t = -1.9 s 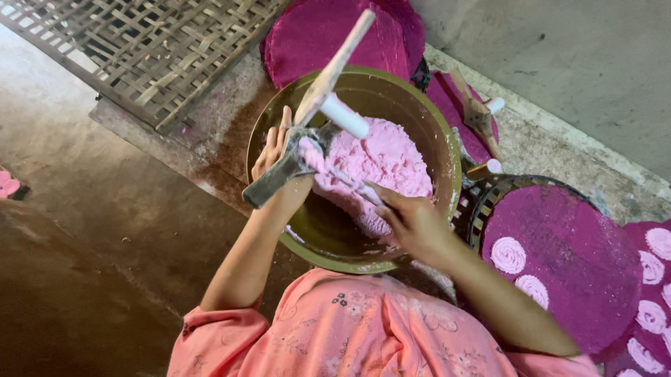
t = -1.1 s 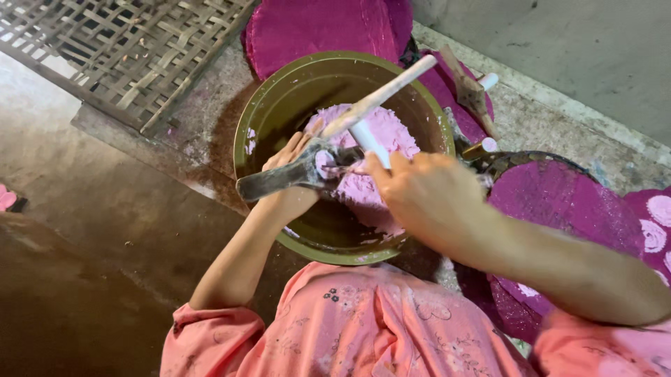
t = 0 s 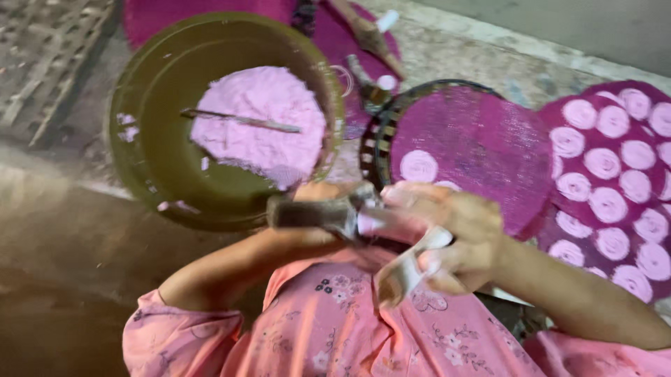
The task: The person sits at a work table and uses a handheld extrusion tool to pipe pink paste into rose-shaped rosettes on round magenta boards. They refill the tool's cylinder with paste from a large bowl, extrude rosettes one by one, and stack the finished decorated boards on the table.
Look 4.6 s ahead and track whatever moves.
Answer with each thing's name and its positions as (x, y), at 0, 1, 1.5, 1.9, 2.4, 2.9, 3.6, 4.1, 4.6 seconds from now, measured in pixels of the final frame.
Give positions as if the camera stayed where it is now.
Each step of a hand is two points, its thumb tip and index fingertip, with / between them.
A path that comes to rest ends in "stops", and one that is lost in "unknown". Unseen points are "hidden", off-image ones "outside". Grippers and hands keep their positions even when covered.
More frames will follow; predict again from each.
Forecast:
dark wooden press body with copper cylinder: (351, 218) (580, 179) (486, 177) (460, 209) (433, 184) (443, 177) (453, 162) (454, 171) (424, 182)
pale wooden plunger with white piston: (412, 257) (649, 216) (545, 176) (504, 182) (466, 166) (482, 160) (490, 145) (492, 152) (455, 165)
round magenta mesh board on black basket: (469, 159) (450, 168) (455, 160) (476, 149) stops
left hand: (369, 226)/(371, 211) (399, 131)/(381, 128) (394, 173)/(362, 143) (423, 136)/(446, 112) (386, 110)/(403, 106) (388, 94)/(409, 97) (398, 78)/(421, 81) (397, 97)/(420, 98) (365, 104)/(383, 107)
right hand: (424, 263)/(417, 242) (563, 261)/(545, 215) (551, 238)/(491, 210) (541, 217)/(492, 232) (503, 194)/(484, 232) (527, 194)/(501, 229) (528, 176)/(514, 213) (531, 183)/(523, 228) (492, 194)/(485, 235)

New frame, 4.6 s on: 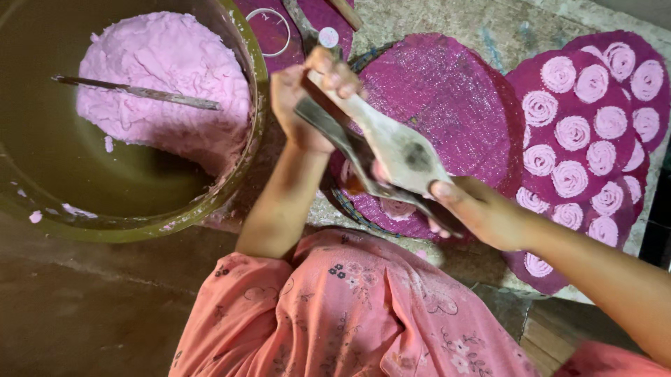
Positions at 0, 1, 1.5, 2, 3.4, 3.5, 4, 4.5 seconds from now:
dark wooden press body with copper cylinder: (369, 170) (430, 129) (461, 138) (488, 159) (381, 138) (371, 137) (364, 137) (360, 137)
pale wooden plunger with white piston: (404, 150) (473, 124) (516, 146) (546, 171) (416, 121) (401, 123) stops
left hand: (296, 71)/(318, 77) (390, 154)/(406, 134) (348, 148)/(365, 136) (344, 146)/(356, 139) (305, 39)/(335, 59) (293, 43)/(321, 66) (271, 26)/(312, 53) (264, 30)/(309, 53)
right hand: (442, 185)/(435, 224) (507, 170)/(466, 183) (527, 206)/(467, 170) (542, 231)/(482, 190) (448, 149)/(447, 175) (433, 152)/(427, 161) (435, 153)/(431, 168) (432, 152)/(423, 162)

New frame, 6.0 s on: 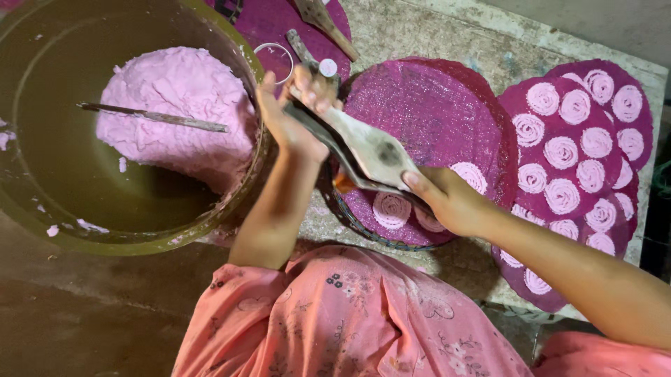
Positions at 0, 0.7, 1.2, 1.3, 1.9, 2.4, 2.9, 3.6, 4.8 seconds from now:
dark wooden press body with copper cylinder: (349, 164) (428, 167) (464, 156) (473, 154) (476, 169) (501, 179) (502, 163) (510, 176) (418, 165)
pale wooden plunger with white piston: (377, 150) (462, 161) (496, 148) (508, 146) (508, 168) (539, 179) (539, 160) (543, 181) (444, 157)
left hand: (270, 76)/(300, 94) (397, 111)/(415, 109) (407, 164)/(413, 163) (411, 158)/(415, 158) (377, 138)/(377, 138) (243, 102)/(241, 93) (328, 148)/(338, 128) (358, 156)/(378, 126) (367, 51)/(427, 58)
right hand: (408, 173)/(408, 195) (496, 195)/(471, 212) (520, 186)/(481, 197) (530, 192)/(485, 194) (522, 214)/(475, 203) (543, 227)/(494, 207) (542, 214)/(486, 200) (542, 229)/(494, 211) (479, 175)/(453, 212)

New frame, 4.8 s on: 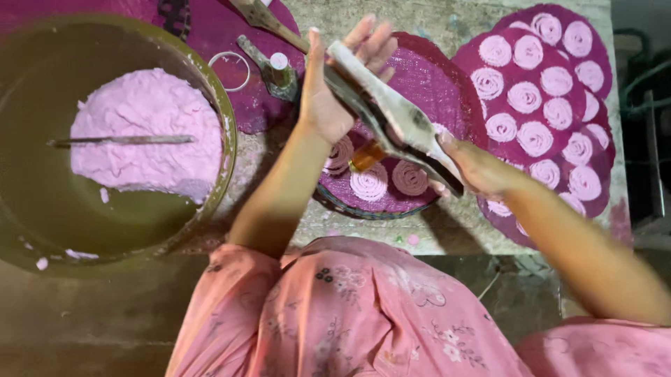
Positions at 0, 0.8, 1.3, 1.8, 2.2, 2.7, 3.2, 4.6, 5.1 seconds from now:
dark wooden press body with copper cylinder: (384, 134) (395, 113) (403, 102) (409, 105) (398, 129) (372, 107) (426, 112) (392, 86) (454, 126)
pale wooden plunger with white piston: (406, 120) (418, 102) (429, 87) (435, 92) (424, 121) (395, 96) (450, 101) (413, 73) (474, 118)
left hand: (306, 33)/(364, 28) (339, 35)/(358, 54) (345, 16)/(369, 33) (353, 23)/(374, 40) (346, 49)/(363, 66) (317, 22)/(337, 42) (379, 22)/(395, 44) (364, 117)/(361, 92) (368, 158)/(371, 140)
right hand: (445, 132)/(431, 174) (445, 121)/(446, 131) (457, 106)/(455, 112) (464, 109)/(463, 123) (455, 135)/(450, 155) (425, 117)/(421, 125) (476, 121)/(475, 134) (440, 100)/(437, 124) (487, 164)/(455, 173)

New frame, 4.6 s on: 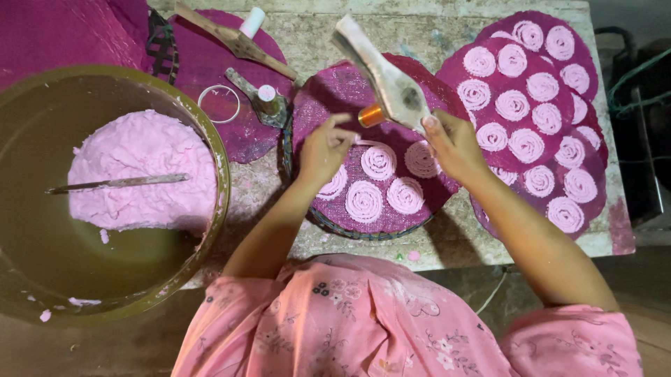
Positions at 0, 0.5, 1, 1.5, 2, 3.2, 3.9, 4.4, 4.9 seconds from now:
dark wooden press body with copper cylinder: (380, 107) (444, 141) (490, 159) (351, 222) (211, 340) (81, 238) (47, 265) (43, 268) (40, 268)
pale wooden plunger with white piston: (399, 93) (463, 132) (509, 156) (372, 204) (253, 344) (95, 148) (13, 173) (7, 182) (1, 184)
thin wooden spatula stick: (118, 183) (118, 183) (118, 183) (118, 183) (118, 183) (118, 183) (189, 170) (188, 162) (160, 208)
left hand: (355, 138)/(350, 113) (362, 176)/(363, 159) (346, 190)/(358, 176) (367, 216)/(377, 187) (233, 317)/(249, 302) (123, 235)/(103, 217) (81, 231)/(28, 216) (78, 233)/(25, 220) (72, 233)/(21, 222)
right hand: (428, 118)/(428, 140) (480, 177)/(450, 186) (516, 203)/(477, 200) (417, 247)/(420, 226) (296, 326)/(272, 299) (158, 202)/(119, 195) (197, 179)/(190, 175) (189, 169)/(179, 150) (197, 196)/(173, 194)

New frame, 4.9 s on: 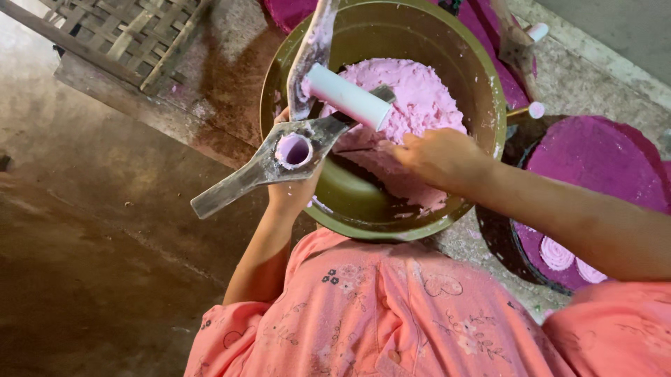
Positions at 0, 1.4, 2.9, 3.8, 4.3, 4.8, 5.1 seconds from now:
dark wooden press body with copper cylinder: (288, 154) (349, 152) (343, 129) (304, 111) (303, 93) (267, 57) (374, 138)
pale wooden plunger with white piston: (313, 68) (414, 122) (421, 89) (355, 44) outside outside (470, 70)
thin wooden spatula stick: (362, 150) (390, 162) (387, 139) (412, 119) (405, 133) (424, 129) hidden
left hand: (329, 140)/(300, 107) (382, 166)/(379, 145) (360, 151)/(375, 114) (336, 112)/(327, 78) (340, 75)/(330, 61) (299, 69)/(295, 23) (382, 172)/(395, 148)
right hand: (416, 161)/(391, 147) (417, 181)/(405, 159) (429, 167)/(424, 151) (480, 156)/(453, 124) (414, 159)/(399, 129) (433, 145)/(427, 125) (481, 124)/(516, 40)

